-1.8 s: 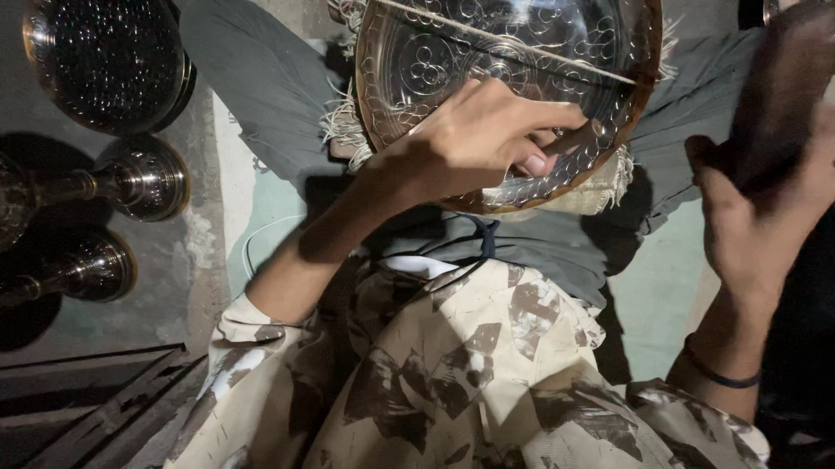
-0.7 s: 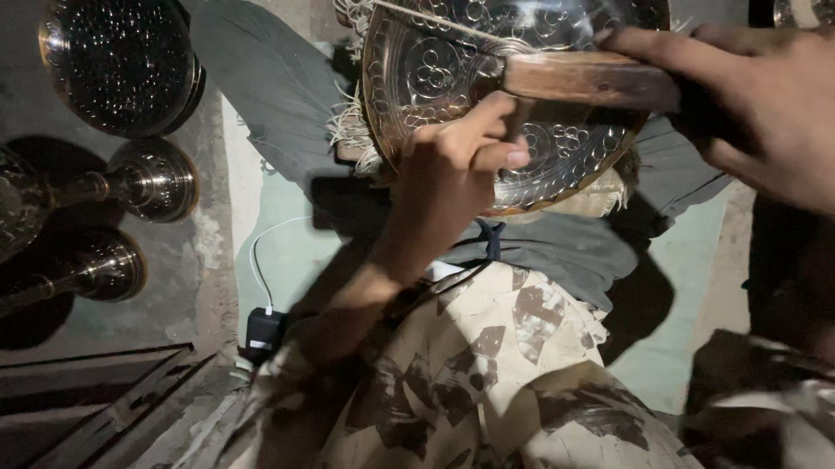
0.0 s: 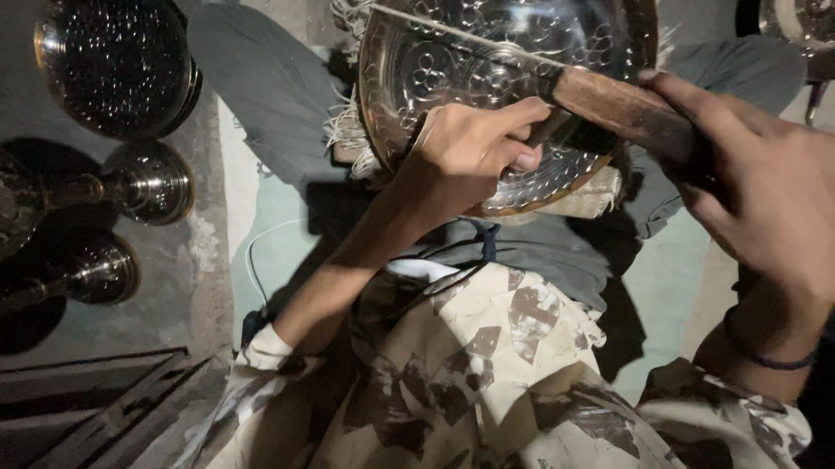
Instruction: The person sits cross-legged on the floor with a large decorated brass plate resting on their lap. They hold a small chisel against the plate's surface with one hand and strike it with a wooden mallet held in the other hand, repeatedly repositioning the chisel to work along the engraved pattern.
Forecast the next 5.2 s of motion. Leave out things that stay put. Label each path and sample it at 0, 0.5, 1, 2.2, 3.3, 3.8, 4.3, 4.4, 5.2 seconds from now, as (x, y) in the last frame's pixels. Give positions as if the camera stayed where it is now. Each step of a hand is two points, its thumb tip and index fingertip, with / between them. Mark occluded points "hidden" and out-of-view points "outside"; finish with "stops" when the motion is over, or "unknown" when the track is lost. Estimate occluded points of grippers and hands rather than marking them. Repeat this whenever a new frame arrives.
small metal chisel: (545, 128) (542, 123) (548, 132) (503, 67) (520, 67) (482, 81) (499, 82) (510, 72) (578, 106)
wooden mallet stick: (633, 115) (700, 79) (639, 122) (704, 117) (544, 9) (481, 3) (516, 32) outside (775, 109)
left hand: (533, 157)/(533, 145) (533, 155)/(525, 142) (536, 155)/(539, 135) (522, 100)/(522, 58) (504, 85)/(521, 52) (504, 98)/(488, 85) (505, 95)/(490, 68) (504, 90)/(512, 59) (511, 105)/(577, 77)
right hand: (688, 171)/(694, 83) (689, 142)/(731, 36) (688, 182)/(683, 94) (633, 158)/(675, 130) (686, 93)/outside (612, 63)/outside (669, 56)/outside (684, 78)/outside (677, 202)/(751, 108)

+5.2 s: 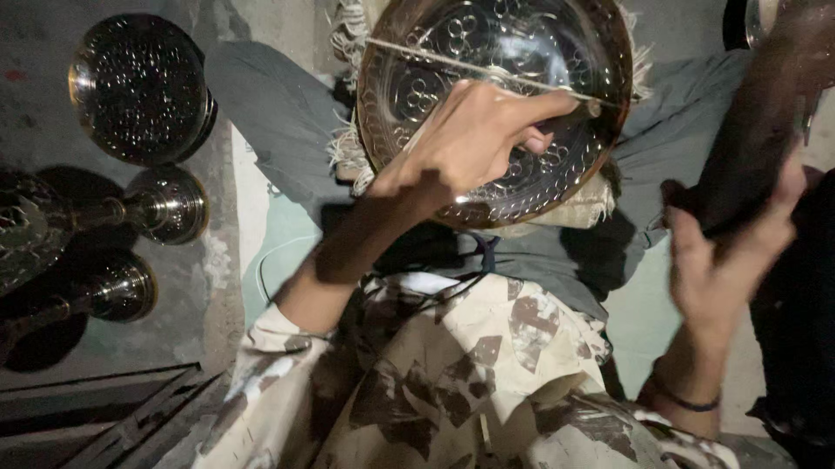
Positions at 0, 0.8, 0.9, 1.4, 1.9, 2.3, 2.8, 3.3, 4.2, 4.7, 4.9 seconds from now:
small metal chisel: (570, 120) (523, 92) (512, 91) (513, 86) (481, 97) (464, 119) (478, 106) (519, 113) (545, 127) (567, 165) (558, 162)
wooden mallet stick: (759, 117) (753, 143) (772, 129) (752, 48) (563, 28) (481, 75) (468, 52) (542, 65) (653, 141) (673, 212) (654, 220)
left hand: (506, 121)/(568, 93) (505, 107)/(536, 69) (505, 116)/(524, 73) (487, 106)/(509, 70) (492, 117)/(484, 129) (484, 128)/(473, 127) (494, 122)/(485, 116) (506, 124)/(510, 115) (496, 120)/(554, 102) (513, 156)/(573, 143) (512, 151)/(569, 143)
right hand: (672, 210)/(734, 116) (645, 205)/(731, 177) (655, 195)/(751, 165) (660, 98)/outside (617, 79)/outside (604, 86)/(542, 28) (643, 46)/(546, 12) (672, 137)/(632, 8) (683, 202)/(702, 100) (612, 246)/(705, 208) (610, 243)/(689, 212)

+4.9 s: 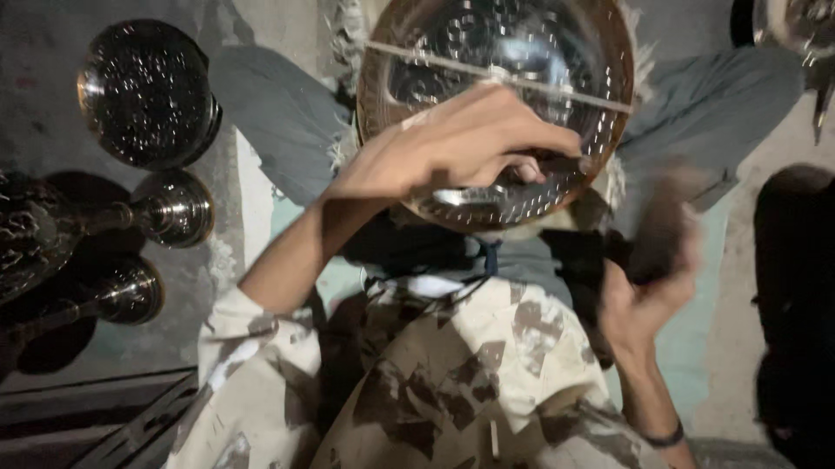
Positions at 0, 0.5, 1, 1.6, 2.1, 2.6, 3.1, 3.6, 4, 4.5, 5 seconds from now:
small metal chisel: (561, 165) (500, 106) (498, 108) (468, 130) (467, 130) (485, 122) (524, 121) (556, 137) (557, 161) (558, 176) (481, 117)
wooden mallet stick: (660, 224) (779, 152) (555, 65) (491, 86) (498, 86) (456, 42) (629, 70) (644, 164) (720, 183) (610, 215) (804, 128)
left hand: (515, 155)/(572, 147) (486, 122)/(505, 111) (488, 128)/(501, 97) (481, 137)/(474, 141) (483, 139)/(475, 142) (491, 138)/(490, 132) (513, 126)/(528, 108) (511, 142)/(559, 124) (540, 172)/(575, 145) (526, 174)/(569, 169) (485, 141)/(488, 127)
right hand: (615, 247)/(695, 215) (699, 185)/(818, 144) (681, 138)/(653, 44) (629, 96)/(545, 26) (631, 80)/(567, 5) (669, 57)/(525, 24) (658, 141)/(675, 25) (674, 215)/(705, 153) (638, 231)/(704, 172) (610, 260)/(660, 206) (677, 193)/(739, 134)

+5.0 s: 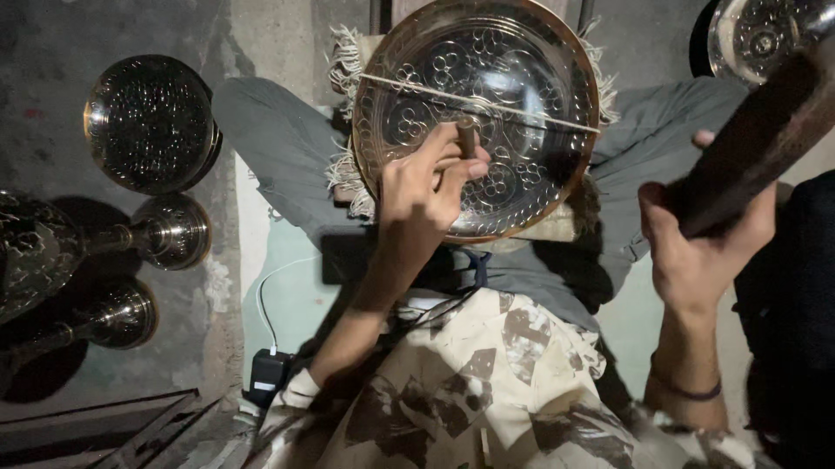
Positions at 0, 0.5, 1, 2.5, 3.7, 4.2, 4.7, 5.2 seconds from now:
small metal chisel: (467, 138) (471, 136) (452, 150) (465, 152) (561, 184) (566, 193) (564, 205) (556, 188)
wooden mallet stick: (757, 143) (603, 64) (410, 113) (463, 88) (639, 192) (681, 210) (617, 224) (619, 217)
left hand: (471, 160)/(474, 146) (463, 154)/(471, 151) (463, 162)/(455, 155) (473, 161)/(474, 166) (528, 190)/(568, 166) (536, 184)/(584, 173) (535, 199)/(567, 208) (523, 189)/(573, 172)
right hand: (650, 204)/(701, 150) (586, 125)/(583, 39) (503, 72)/(409, 33) (629, 80)/(530, 59) (630, 231)/(677, 180) (609, 248)/(668, 224) (603, 253)/(667, 221) (609, 260)/(645, 210)

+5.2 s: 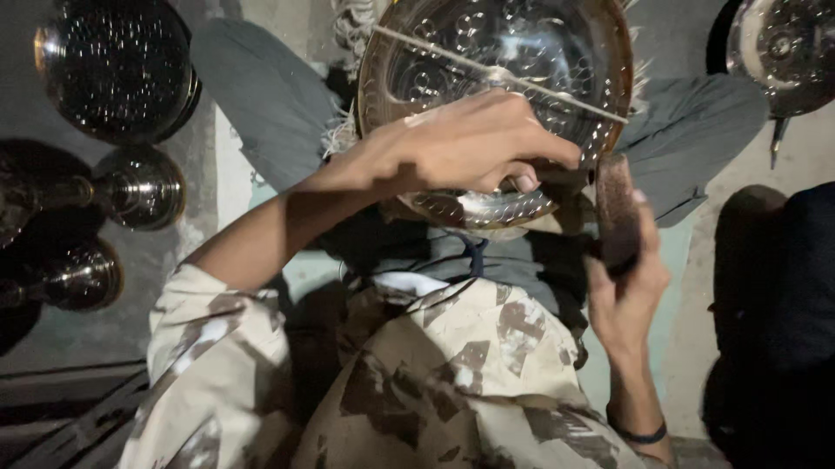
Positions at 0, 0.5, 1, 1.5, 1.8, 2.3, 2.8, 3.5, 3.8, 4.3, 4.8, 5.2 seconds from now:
small metal chisel: (562, 177) (578, 170) (576, 181) (512, 123) (479, 135) (479, 131) (513, 134) (573, 170) (587, 168) (580, 169) (530, 131) (491, 127)
wooden mallet stick: (617, 211) (688, 205) (641, 214) (760, 125) (688, 72) (503, 44) (558, 93) (707, 153) (703, 186) (702, 163) (589, 113) (623, 59)
left hand: (528, 175)/(582, 161) (547, 180)/(596, 161) (569, 165)/(581, 178) (517, 140)/(529, 102) (498, 155)/(488, 145) (495, 150)/(490, 146) (512, 143)/(514, 143) (545, 170)/(585, 148) (551, 163)/(597, 147) (542, 170)/(591, 143) (522, 140)/(530, 112) (506, 147)/(495, 142)
right hand: (601, 254)/(645, 207) (605, 237)/(685, 210) (633, 238)/(701, 201) (686, 179)/(776, 117) (641, 119)/(696, 48) (629, 84)/(574, 39) (672, 127)/(612, 37) (642, 229)/(677, 157) (628, 220)/(683, 191) (632, 214)/(685, 141) (664, 176)/(645, 83) (642, 134)/(659, 33)

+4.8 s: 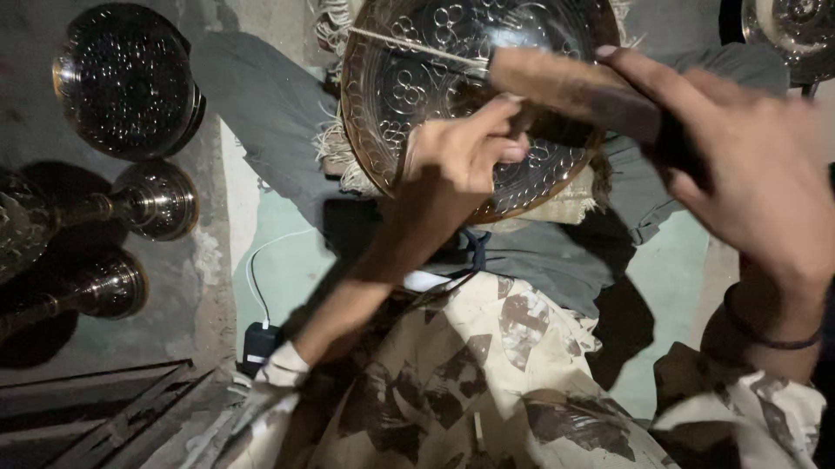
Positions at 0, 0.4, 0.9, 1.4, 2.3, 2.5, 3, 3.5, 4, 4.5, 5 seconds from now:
small metal chisel: (523, 120) (483, 119) (478, 128) (492, 119) (541, 126) (555, 134) (554, 163) (405, 166) (463, 141) (467, 125) (445, 129)
wooden mallet stick: (584, 96) (614, 38) (509, 82) (493, 45) (615, 113) (637, 106) (608, 157) (638, 105) (749, 65) (638, 51) (529, 24)
left hand: (515, 130)/(523, 100) (500, 138)/(488, 133) (497, 139)/(483, 144) (502, 138)/(497, 144) (519, 141)/(536, 118) (518, 148)/(555, 122) (533, 162)/(553, 161) (438, 171)/(437, 153) (468, 147)/(472, 120) (461, 140)/(467, 107) (448, 148)/(451, 145)
right hand: (668, 157)/(640, 61) (641, 115)/(649, 7) (652, 83)/(565, 23) (634, 68)/(545, 23) (674, 169)/(665, 60) (654, 183)/(672, 83) (628, 214)/(649, 147) (579, 173)/(620, 145) (685, 103)/(776, 40) (600, 122)/(632, 1) (616, 104)/(527, 22)

